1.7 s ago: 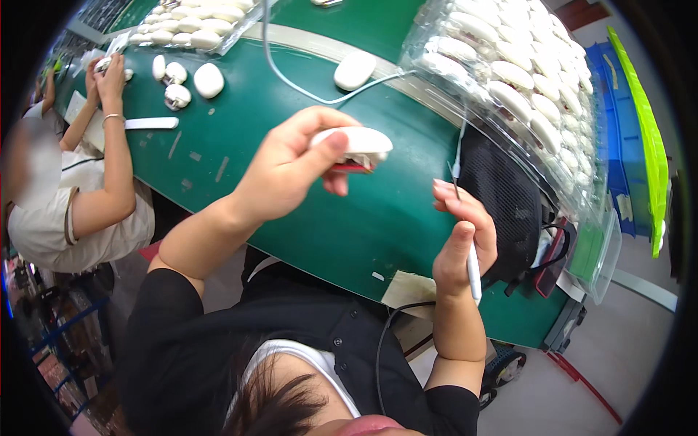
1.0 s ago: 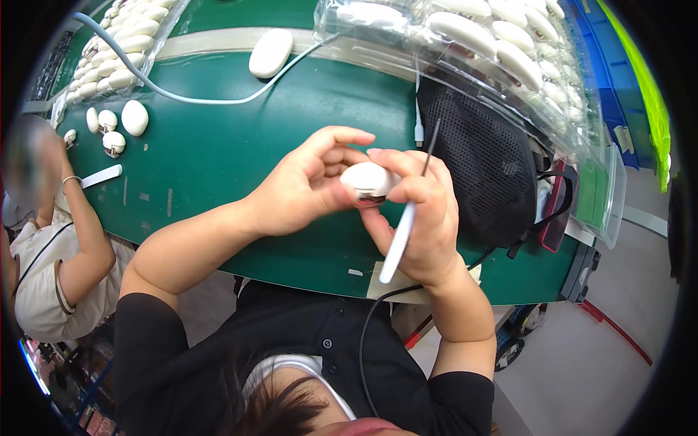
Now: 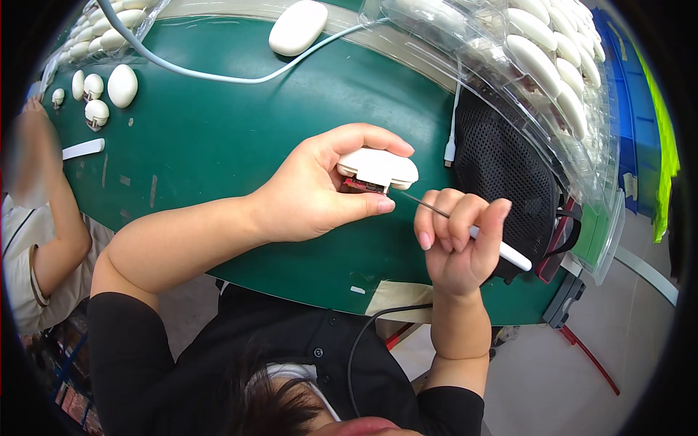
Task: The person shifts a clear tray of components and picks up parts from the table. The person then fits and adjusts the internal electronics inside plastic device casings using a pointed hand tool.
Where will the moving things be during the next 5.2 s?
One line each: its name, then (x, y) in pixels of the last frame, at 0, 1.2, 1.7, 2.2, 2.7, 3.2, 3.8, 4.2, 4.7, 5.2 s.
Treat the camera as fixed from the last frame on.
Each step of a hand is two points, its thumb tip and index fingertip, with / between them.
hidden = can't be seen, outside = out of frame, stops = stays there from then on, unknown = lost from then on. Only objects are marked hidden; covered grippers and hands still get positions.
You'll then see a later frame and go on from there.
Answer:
white-handled pointed tool: (471, 230) (457, 223) (455, 222) (459, 231) (445, 253) (441, 255) (440, 254) (440, 256) (477, 266) (479, 286)
white oval device casing: (377, 170) (381, 182) (380, 178) (379, 174) (378, 170) (378, 170) (377, 169) (377, 170) (375, 166) (159, 8)
right hand: (503, 200)/(453, 245) (488, 185)/(447, 243) (483, 182)/(446, 242) (500, 198)/(445, 248) (473, 244)/(423, 258) (460, 250)/(417, 259) (461, 252)/(416, 257) (460, 252)/(416, 257) (518, 275)/(452, 267) (497, 269)/(440, 265)

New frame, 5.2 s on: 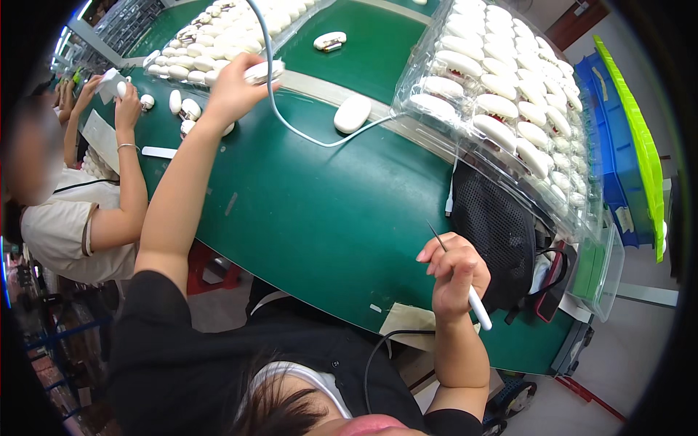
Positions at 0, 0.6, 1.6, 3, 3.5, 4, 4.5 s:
white-handled pointed tool: (465, 281) (453, 280) (451, 266) (449, 253) (445, 252) (443, 251) (440, 249)
white oval device casing: (458, 63) (458, 63) (271, 193) (386, 212) (387, 221) stops
left hand: (274, 83)/(262, 64) (423, 57)/(423, 35) (269, 202)/(275, 175) (386, 239)/(404, 203) (384, 243)/(406, 212) (384, 244)/(406, 214) (388, 249)/(407, 211)
right hand: (472, 261)/(438, 272) (442, 253)/(428, 268) (427, 242)/(418, 250) (463, 239)/(432, 254) (456, 231)/(424, 250) stops

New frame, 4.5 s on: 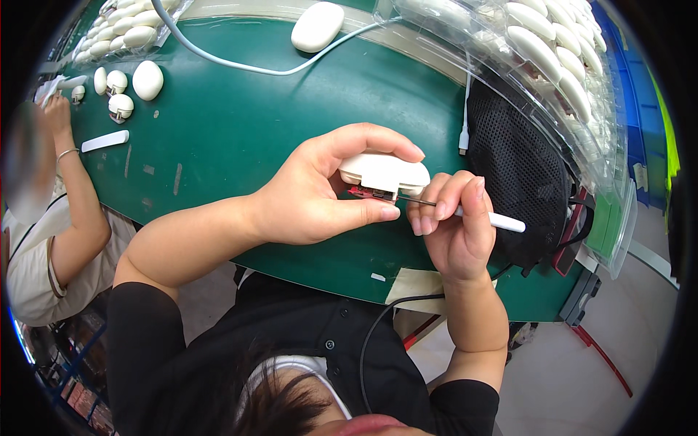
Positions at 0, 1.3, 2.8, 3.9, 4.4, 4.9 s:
white-handled pointed tool: (461, 211) (478, 212) (480, 230) (488, 240) (462, 220) (459, 220)
left hand: (388, 215)/(410, 158) (390, 202)/(408, 143) unknown
right hand: (480, 179)/(443, 214) (491, 186)/(457, 211) (457, 191)/(434, 208) (509, 222)/(460, 231) (464, 196)/(432, 214) (457, 195)/(427, 214)

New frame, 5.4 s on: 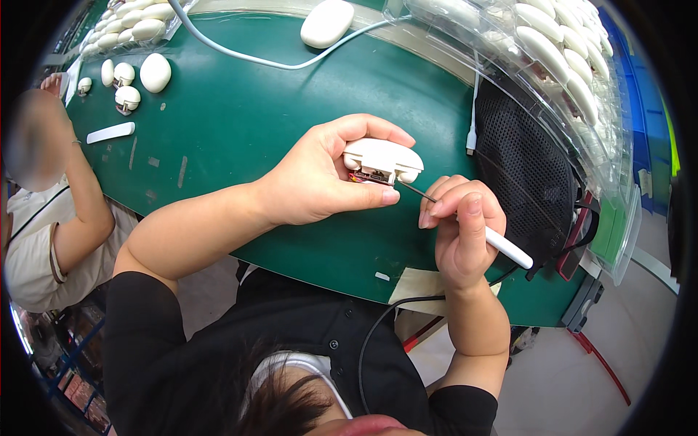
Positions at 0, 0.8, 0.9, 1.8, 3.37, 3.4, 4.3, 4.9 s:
white-handled pointed tool: (469, 222) (481, 229) (480, 227) (479, 212) (484, 205) (484, 205) (487, 192) (492, 213)
white oval device casing: (383, 161) (361, 130) (276, 95) (129, 88) (137, 84) (137, 84) (409, 168) (402, 161)
left hand: (392, 200)/(407, 144) (371, 174)/(376, 94) (291, 154)/(272, 45) (123, 106)/(127, 74) (126, 109)/(137, 66) (126, 110)/(139, 65) (394, 197)/(434, 172) (393, 195)/(431, 150)
right hand: (467, 196)/(436, 212) (479, 199)/(449, 214) (474, 193)/(445, 211) (473, 178)/(451, 197) (473, 167)/(452, 192) (473, 168)/(452, 192) (465, 156)/(452, 156) (490, 176)/(462, 172)

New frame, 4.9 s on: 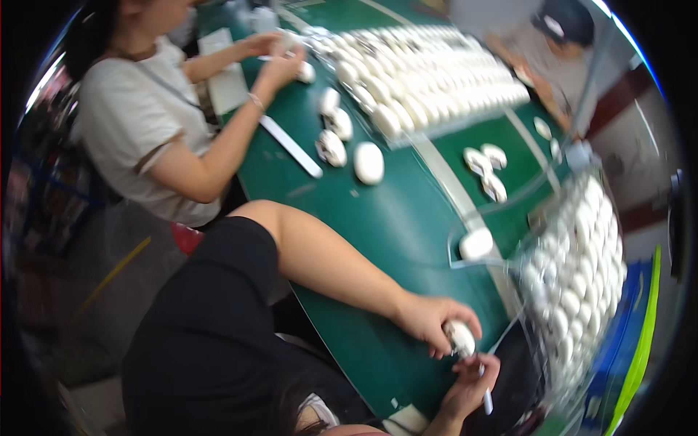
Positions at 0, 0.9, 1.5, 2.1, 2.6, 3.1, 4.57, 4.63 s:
white-handled pointed tool: (484, 386) (476, 373) (475, 371) (474, 370) (474, 372) (474, 371) (478, 378) (479, 377)
white oval device casing: (459, 338) (456, 323) stops
left hand: (444, 353)/(476, 339) (446, 335)/(475, 321) (443, 335)/(473, 324) (441, 334)/(473, 328) (438, 337)/(470, 331) (440, 337)/(473, 329) (446, 344)/(474, 326) (447, 343)/(475, 325)
right hand: (495, 365)/(479, 357) (500, 375)/(463, 369) (491, 365)/(460, 362) (488, 361)/(459, 359) (488, 362)/(459, 361) (487, 362)/(459, 361) (491, 365)/(466, 367) (494, 367)/(468, 369)

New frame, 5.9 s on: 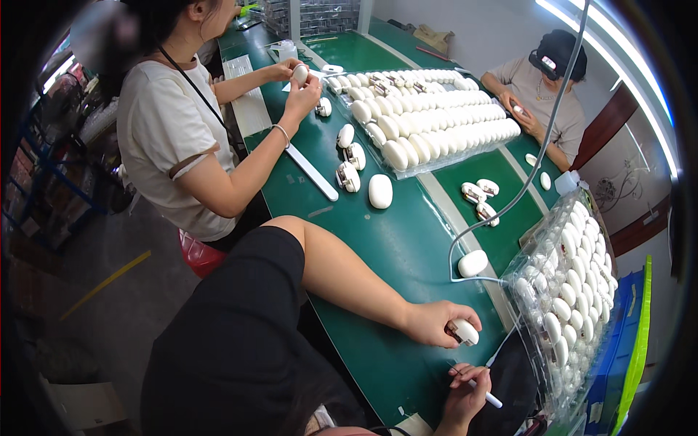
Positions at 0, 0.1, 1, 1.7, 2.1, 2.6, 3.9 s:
left hand: (452, 346)/(476, 332) (452, 344)/(475, 330) (453, 347)/(477, 334) (454, 340)/(480, 322) (446, 346)/(474, 331) (446, 353)/(471, 338) (444, 357)/(471, 341)
right hand: (486, 369)/(464, 378) (487, 367)/(465, 377) (490, 372)/(464, 380) (513, 394)/(482, 384) (494, 381)/(477, 377) (490, 376)/(470, 372) (491, 375)/(469, 371)

